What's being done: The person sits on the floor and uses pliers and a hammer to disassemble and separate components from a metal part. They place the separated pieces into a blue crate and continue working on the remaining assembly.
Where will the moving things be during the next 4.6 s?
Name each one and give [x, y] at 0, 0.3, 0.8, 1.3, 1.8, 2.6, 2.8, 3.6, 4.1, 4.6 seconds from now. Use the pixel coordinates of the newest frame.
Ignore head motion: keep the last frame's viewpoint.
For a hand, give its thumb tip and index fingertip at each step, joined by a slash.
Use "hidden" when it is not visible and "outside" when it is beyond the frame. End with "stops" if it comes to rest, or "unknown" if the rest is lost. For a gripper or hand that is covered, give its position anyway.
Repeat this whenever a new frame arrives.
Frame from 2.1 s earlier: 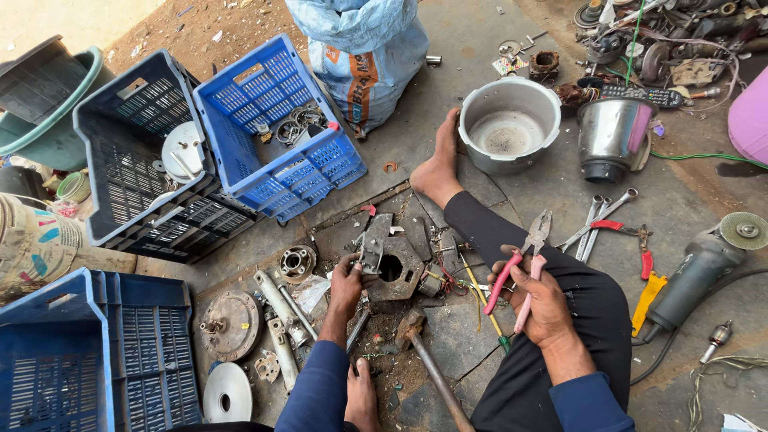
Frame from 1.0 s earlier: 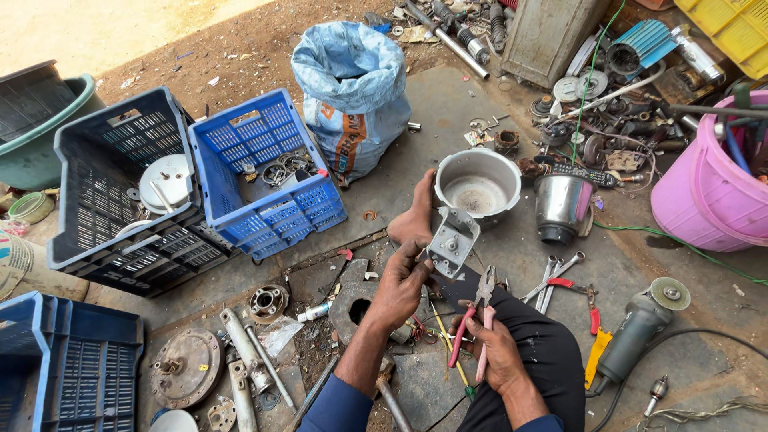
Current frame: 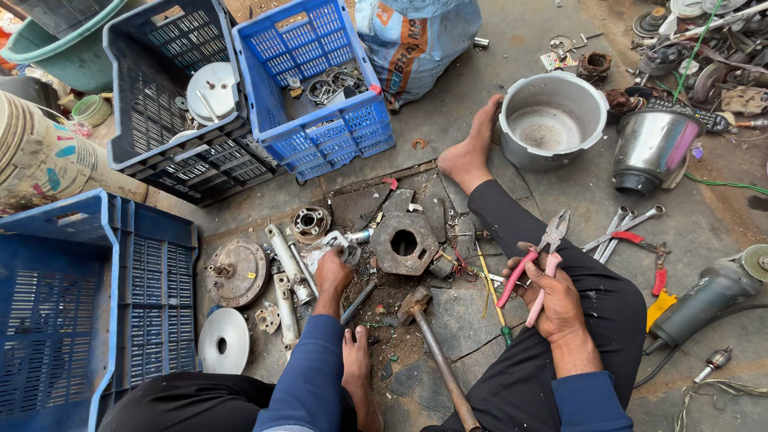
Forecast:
pink-handled pliers: [546, 248] [580, 244] [601, 245] [578, 243] [580, 242] [576, 242] [576, 241] [575, 244] stops
grey metal motor bracket: [335, 247] [344, 261] [363, 261] [363, 261] [363, 261] [363, 261] [363, 261] [363, 261] [358, 254] [373, 234]
small motor stator with wires: [444, 263] [444, 263] [444, 263] hidden hidden [460, 268] [461, 276] [481, 268] stops
left hand: [343, 266]/[343, 248] [345, 283]/[335, 265] [422, 284]/[424, 263] [447, 256]/[450, 245] [446, 256]/[448, 248] [462, 284]/[446, 252] [463, 295]/[448, 262] [421, 262]/[417, 249] [351, 271]/[355, 265] [363, 253]/[367, 243]
right hand: [531, 262]/[522, 246] [574, 263]/[552, 240] [588, 267]/[571, 241] [561, 263]/[548, 243] [564, 262]/[552, 241] [561, 259]/[550, 241] [560, 260]/[548, 241] [559, 262]/[547, 243] [556, 263]/[541, 245] [555, 264]/[539, 246]

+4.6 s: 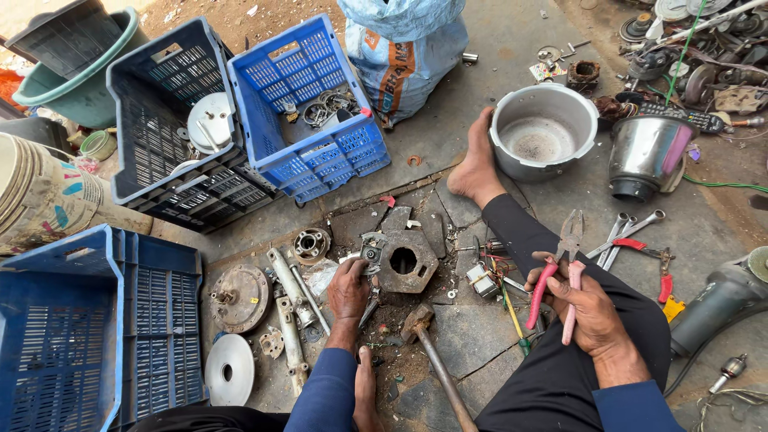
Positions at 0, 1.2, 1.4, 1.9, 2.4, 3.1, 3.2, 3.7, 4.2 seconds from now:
pink-handled pliers: [565, 258] [568, 260] [561, 260] [530, 274] [460, 321] [476, 318] stops
hammer: [436, 359] [436, 359] [436, 359] [436, 359] [436, 359] [431, 363] [430, 364] [441, 357] [429, 306]
grey metal motor bracket: [371, 252] [394, 263] [398, 262] [411, 258] [410, 259] [404, 256] [401, 257] [399, 257] [392, 260]
left hand: [361, 271]/[365, 261] [397, 281]/[384, 247] [389, 272]/[388, 243] [411, 272]/[393, 246] [409, 277]/[399, 246] [404, 278]/[395, 246] [404, 276]/[394, 244] [402, 278]/[391, 245] [404, 280]/[383, 239]
right hand: [551, 277]/[535, 258] [550, 279]/[536, 260] [543, 283]/[530, 264] [520, 298]/[511, 282] [463, 338]/[477, 317] [417, 368]/[430, 371] [419, 363]/[432, 368] [433, 366]/[441, 370] [431, 316]/[436, 326]

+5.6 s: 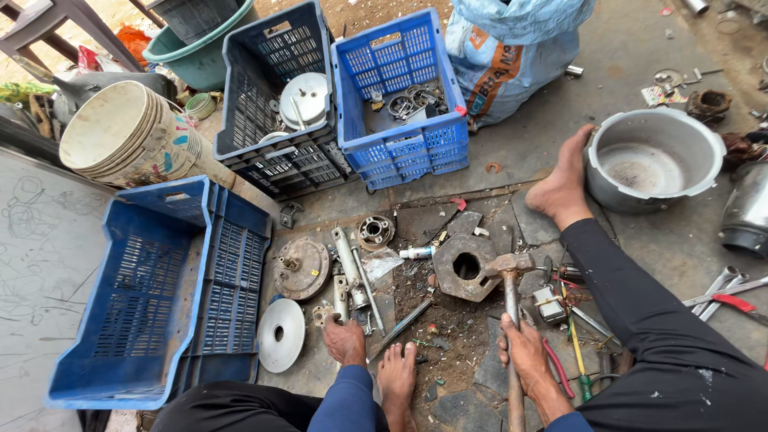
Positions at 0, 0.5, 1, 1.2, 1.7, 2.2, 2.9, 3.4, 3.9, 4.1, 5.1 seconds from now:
hammer: [512, 318] [506, 324] [507, 329] [508, 329] [508, 326] [505, 316] [506, 323] [494, 324] [498, 322] [502, 323] [505, 331]
curved metal piece with bolts: hidden hidden [435, 236] [464, 228] [471, 218] [479, 273] hidden hidden hidden hidden hidden
left hand: [347, 326]/[339, 323] [355, 322]/[355, 326] [416, 238]/[428, 240] [448, 228]/[458, 226] [473, 233]/[490, 223] [471, 239]/[476, 250] [333, 205]/[323, 195] [261, 333]/[255, 297] [274, 411]/[272, 386] [275, 421]/[273, 400] [322, 419]/[324, 405]
right hand: [504, 318]/[498, 327] [499, 325]/[494, 337] [498, 327]/[490, 339] [498, 325]/[490, 338] [496, 321]/[490, 336] [494, 319]/[490, 335] [482, 309]/[485, 319] [477, 302]/[479, 307] [482, 300]/[483, 303] [484, 300]/[486, 303] [489, 304]/[492, 308]

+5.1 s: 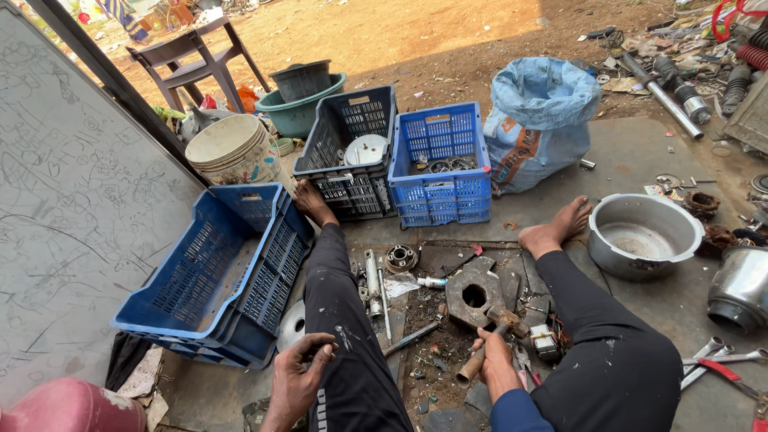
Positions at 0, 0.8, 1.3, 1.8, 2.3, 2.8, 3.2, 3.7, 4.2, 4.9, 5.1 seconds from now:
hammer: [487, 346] [489, 345] [488, 344] [488, 344] [490, 341] [489, 342] [487, 341] [485, 352] [479, 360] [477, 360] [476, 371]
left hand: [329, 348]/[332, 342] [338, 353]/[343, 347] [339, 358]/[342, 351] [340, 357]/[344, 353] [338, 359]/[342, 353] [347, 359]/[351, 353] [361, 348]/[366, 341] [365, 252]/[371, 240] [396, 258]/[409, 247] [429, 272]/[448, 258] [422, 275]/[443, 259]
right hand: [479, 330]/[482, 336] [480, 327]/[482, 332] [479, 328]/[481, 333] [479, 329]/[480, 333] [480, 327]/[482, 332] [479, 328]/[481, 333] [479, 326]/[481, 331] [477, 335]/[478, 341] [460, 363]/[462, 373] stops

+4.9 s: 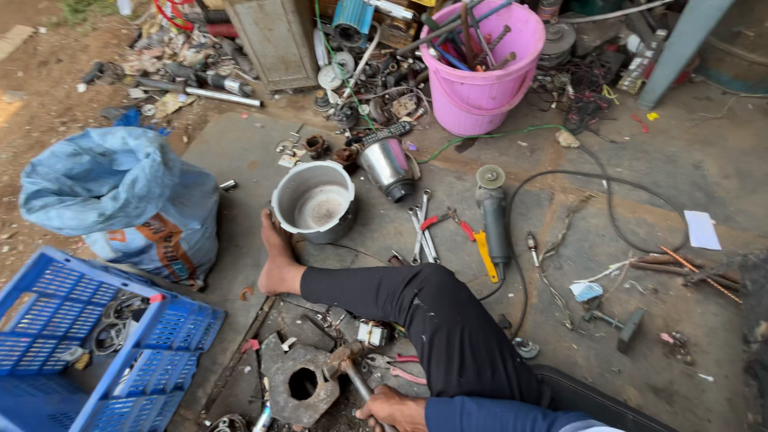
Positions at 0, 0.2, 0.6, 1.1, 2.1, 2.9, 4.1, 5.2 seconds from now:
hammer: [364, 390] [373, 398] [392, 409] [392, 404] [358, 385] [349, 361] [349, 377] [391, 342]
grey metal motor bracket: hidden hidden hidden [302, 371] [293, 387] [293, 387] [293, 387] hidden
left hand: [254, 414]/[251, 377] [252, 428]/[249, 386] [260, 430]/[269, 392] [310, 388]/[295, 362] outside [321, 404]/[284, 392] outside [348, 357]/[342, 343]
right hand: [360, 412]/[369, 411] [364, 413]/[371, 416] [376, 418]/[384, 421] [379, 418]/[387, 420] [363, 398]/[369, 396] [355, 371]/[364, 373] [348, 394]/[353, 386] [269, 266]/[264, 218]

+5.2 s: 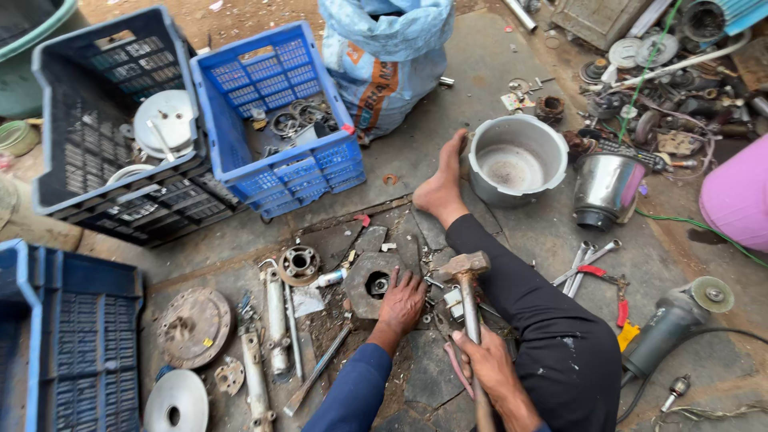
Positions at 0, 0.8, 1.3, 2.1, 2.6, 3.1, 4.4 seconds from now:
hammer: [473, 326] [476, 322] [437, 343] [439, 346] [441, 341] stops
grey metal motor bracket: hidden [406, 243] [437, 225] [395, 249] hidden hidden hidden
left hand: [419, 298]/[422, 283] [410, 258]/[402, 226] [405, 237]/[438, 209] [360, 254]/[397, 207] [351, 252]/[347, 244] [378, 291]/[375, 293] [376, 280]/[367, 274]

